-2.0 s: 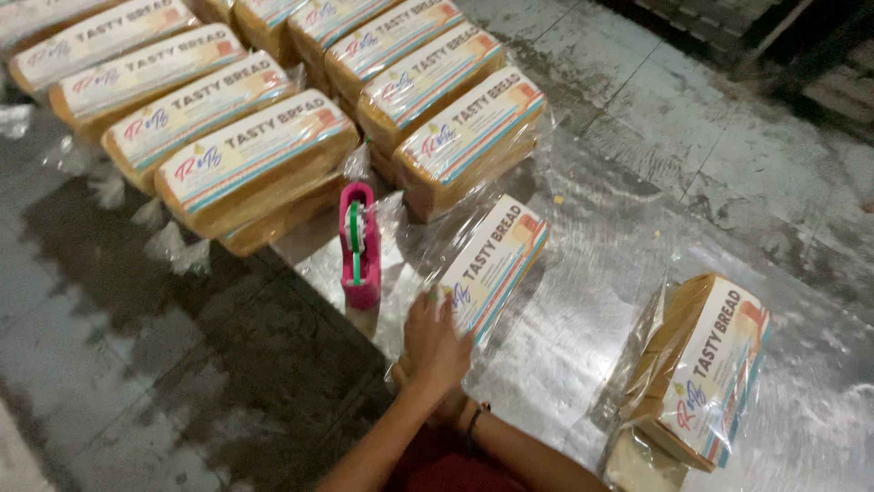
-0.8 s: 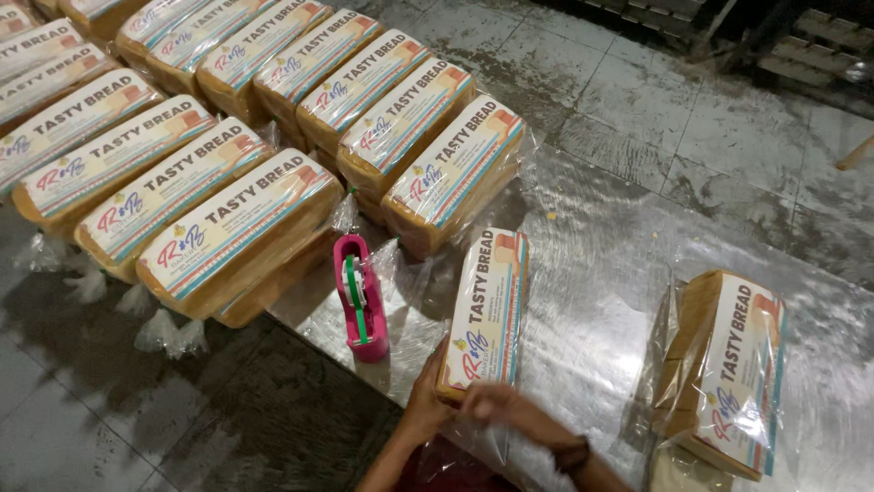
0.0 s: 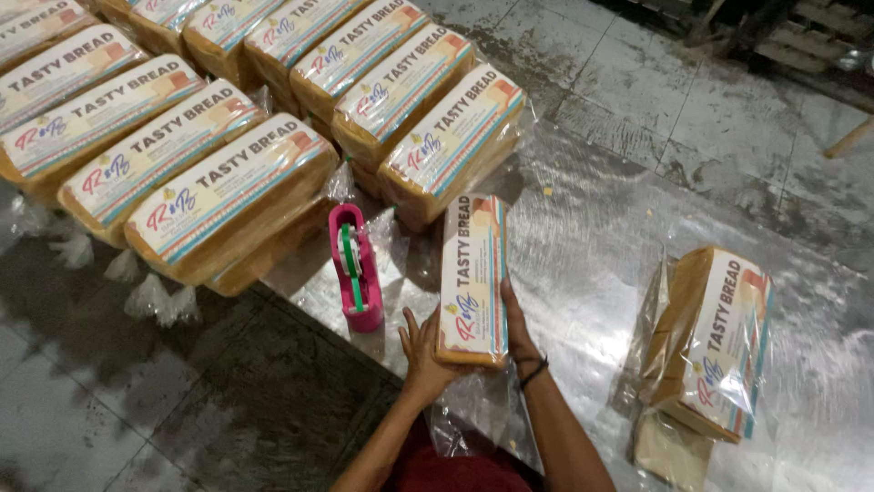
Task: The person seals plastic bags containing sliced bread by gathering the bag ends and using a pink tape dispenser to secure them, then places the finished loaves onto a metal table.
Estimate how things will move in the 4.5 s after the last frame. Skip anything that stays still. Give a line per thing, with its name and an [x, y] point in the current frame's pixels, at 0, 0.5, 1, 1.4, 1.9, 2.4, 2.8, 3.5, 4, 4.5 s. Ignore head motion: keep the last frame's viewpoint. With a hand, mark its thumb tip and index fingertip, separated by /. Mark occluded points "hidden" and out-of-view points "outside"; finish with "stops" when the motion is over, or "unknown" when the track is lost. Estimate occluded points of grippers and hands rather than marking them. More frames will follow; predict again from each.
bagged loaf of sliced bread: [472, 280] [469, 285] [471, 290] [442, 291] [485, 308] [507, 310] [500, 318] [502, 335] [505, 336] [506, 328]
left hand: [478, 369]/[444, 300] [475, 376]/[439, 308] [473, 375]/[431, 325] [425, 368]/[440, 358] [424, 376]/[422, 375] [437, 385]/[435, 379] [396, 419]/[408, 416] [375, 431]/[385, 433] [418, 431]/[417, 434] [404, 424]/[398, 424]
right hand: [507, 281]/[488, 269] [465, 376]/[495, 350] [466, 369]/[481, 355] [439, 413]/[435, 386] [507, 312]/[515, 287] [449, 440]/[412, 389] [420, 408]/[412, 387] [425, 421]/[425, 398] [431, 423]/[429, 394] [429, 425]/[434, 398]

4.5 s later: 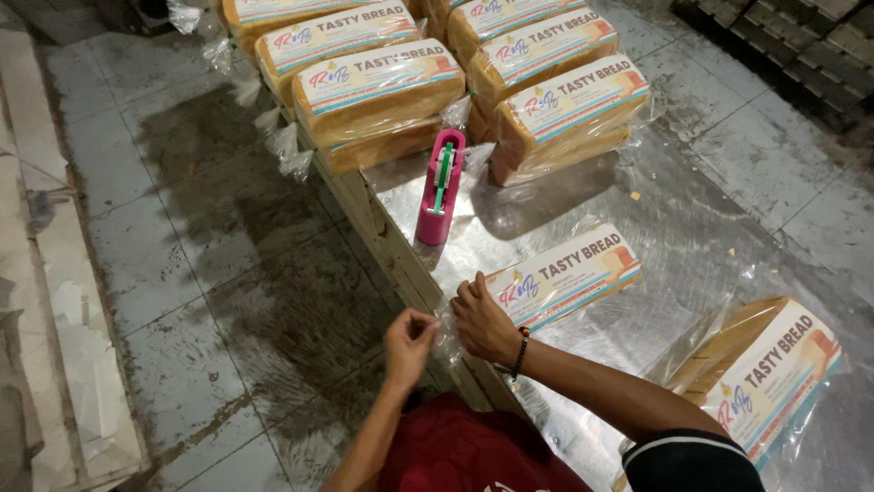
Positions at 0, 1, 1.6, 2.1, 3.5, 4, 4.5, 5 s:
bagged loaf of sliced bread: [560, 277] [557, 281] [554, 282] [555, 287] [554, 286] [550, 288] [547, 295] [560, 286]
left hand: [437, 326]/[431, 324] [415, 308]/[417, 316] [439, 306]/[431, 316] [452, 353]/[446, 323] [466, 366]/[473, 370] [452, 358]/[457, 352] [463, 354]/[458, 365] [475, 353]/[476, 355]
right hand: [461, 330]/[472, 312] [461, 338]/[473, 318] [459, 340]/[459, 313] [466, 351]/[468, 323] [475, 367]/[461, 346] [464, 358]/[463, 346] [479, 384]/[469, 384] [504, 357]/[497, 347]

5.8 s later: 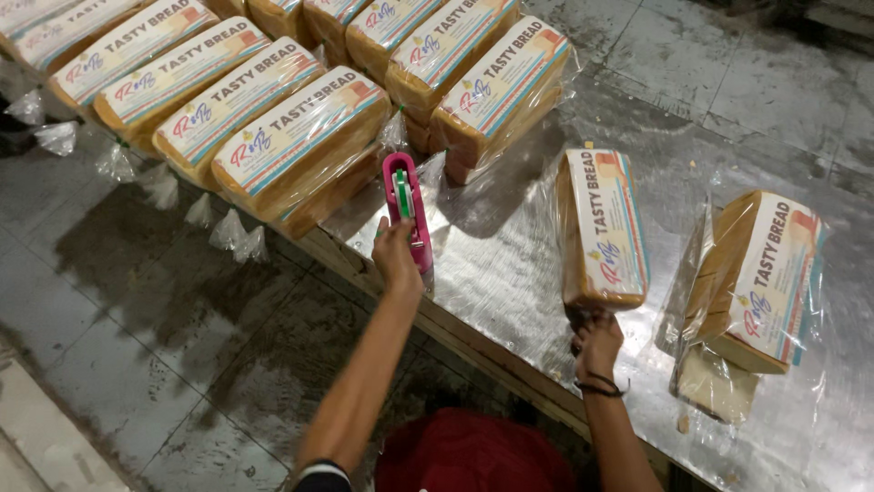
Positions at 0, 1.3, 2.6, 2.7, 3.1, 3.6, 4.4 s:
bagged loaf of sliced bread: [602, 230] [591, 265] [592, 302] [588, 300] [602, 306] [604, 309] [616, 325]
left hand: [409, 224]/[400, 220] [556, 363]/[552, 359] [566, 400]/[561, 392] [563, 398]/[558, 393] [611, 422]/[615, 416] [654, 422]/[652, 423] [629, 451]/[641, 454]
right hand: [603, 312]/[596, 313] [568, 350]/[557, 354] [572, 406]/[566, 406] [571, 403]/[564, 404] [580, 417]/[595, 411] [617, 444]/[625, 433] [630, 429]/[638, 445]

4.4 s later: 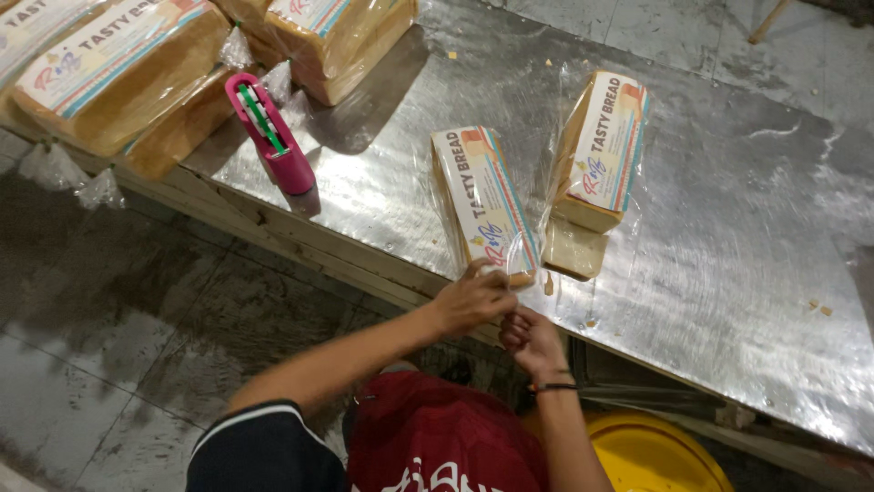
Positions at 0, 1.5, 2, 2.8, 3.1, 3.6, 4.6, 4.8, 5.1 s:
bagged loaf of sliced bread: [483, 205] [473, 192] [475, 198] [474, 202] [466, 226] [465, 258] [427, 35] [425, 48] [425, 48]
left hand: [498, 308]/[505, 307] [478, 285]/[472, 276] [480, 288]/[468, 276] [468, 303]/[473, 303] [444, 319]/[461, 325] [466, 354]/[474, 365] [418, 184]/[426, 188] [446, 212]/[453, 220] [510, 302]/[515, 307]
right hand: [516, 303]/[523, 315] [473, 305]/[490, 283] [486, 293]/[491, 292] [476, 308]/[481, 299] [518, 314]/[510, 311] [474, 237]/[444, 246] [415, 55]/[438, 39] [445, 92]/[470, 72] [566, 222]/[596, 152]

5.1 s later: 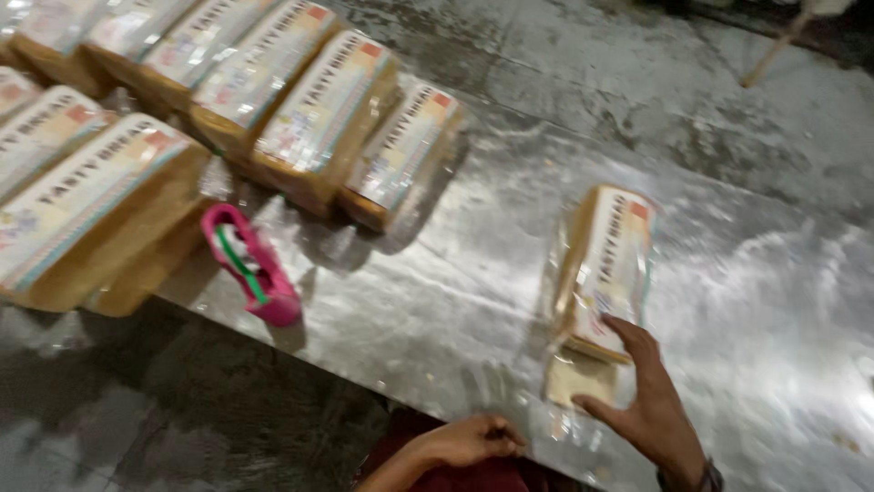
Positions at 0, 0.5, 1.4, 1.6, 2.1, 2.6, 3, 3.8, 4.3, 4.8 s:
bagged loaf of sliced bread: [606, 272] [611, 263] [622, 268] [621, 268] [621, 269] [591, 257] [476, 279] [462, 274] [464, 276] [453, 273]
left hand: [514, 446]/[519, 445] [576, 427]/[537, 389] [619, 365]/[588, 341] [636, 373]/[607, 338] [632, 386]/[610, 349] [573, 331]/[549, 296] [469, 368]/[442, 347] [437, 361]/[421, 350] [433, 355]/[435, 357] [429, 350]/[427, 352]
right hand: [576, 397]/[607, 318] [633, 409]/[646, 393] [656, 410]/[665, 396] [641, 404]/[646, 398] [619, 401]/[618, 386] [550, 369]/[548, 364] [478, 477]/[468, 462] [521, 375]/[511, 357] [514, 256]/[512, 196] [496, 210]/[485, 178]

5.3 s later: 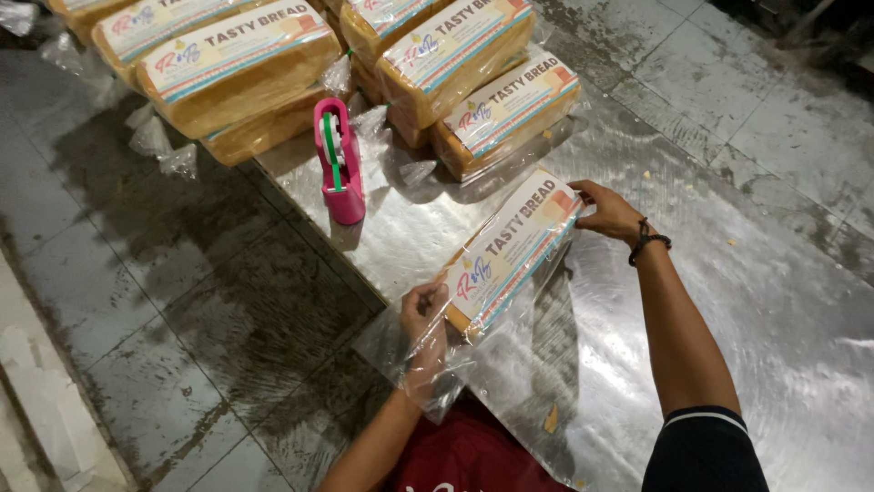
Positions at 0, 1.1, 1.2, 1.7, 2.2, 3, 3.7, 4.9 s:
bagged loaf of sliced bread: [508, 254] [512, 245] [505, 250] [514, 241] [514, 260] [509, 251] [509, 233] [502, 223]
left hand: [442, 288]/[441, 290] [406, 294]/[420, 291] [385, 299]/[412, 290] [490, 313]/[468, 274] [547, 200]/[536, 207] [486, 339]/[459, 259] [502, 322]/[466, 251] [458, 291]/[464, 288]
right hand: [572, 225]/[570, 188] [436, 347]/[430, 285] [425, 357]/[404, 314] [416, 348]/[408, 323] [423, 355]/[409, 339] [546, 215]/[574, 186] [539, 281]/[528, 263] [455, 306]/[451, 308]

